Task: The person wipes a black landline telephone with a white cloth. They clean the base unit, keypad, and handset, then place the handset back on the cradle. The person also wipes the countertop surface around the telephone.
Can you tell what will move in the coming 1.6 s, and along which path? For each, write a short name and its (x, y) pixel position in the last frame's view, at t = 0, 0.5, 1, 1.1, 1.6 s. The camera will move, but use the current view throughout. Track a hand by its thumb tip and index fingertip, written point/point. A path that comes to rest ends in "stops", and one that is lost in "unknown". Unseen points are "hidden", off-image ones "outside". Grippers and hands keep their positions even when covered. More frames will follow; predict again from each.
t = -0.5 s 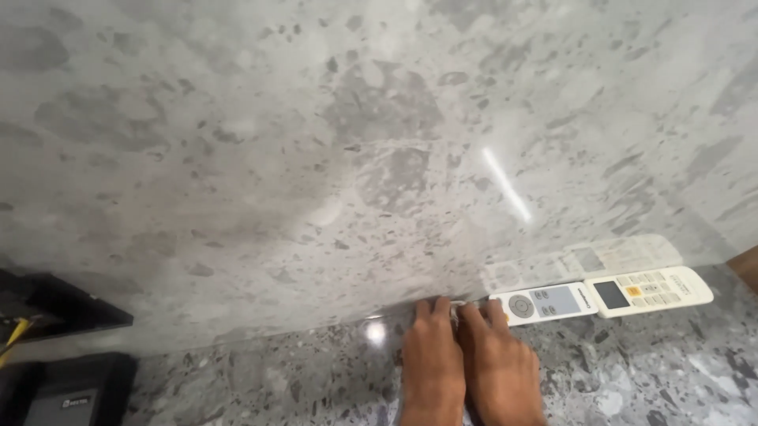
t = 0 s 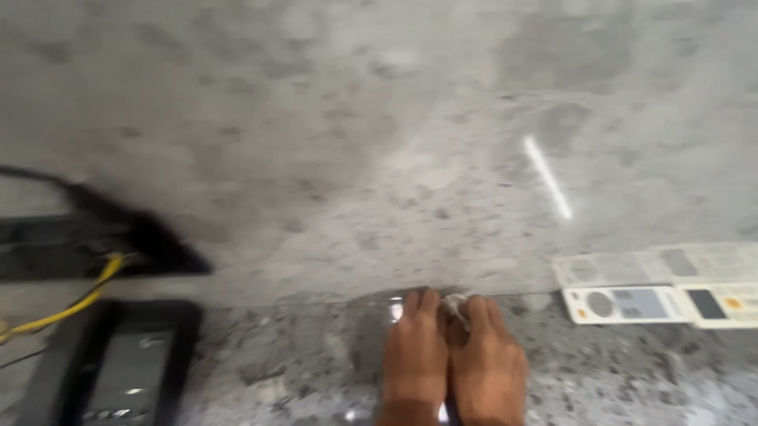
white cloth: (456, 309) (190, 381) outside outside outside
left hand: (437, 317)/(435, 303) (187, 399)/(181, 394) outside outside outside
right hand: (452, 317)/(464, 314) (204, 412)/(194, 389) outside outside outside

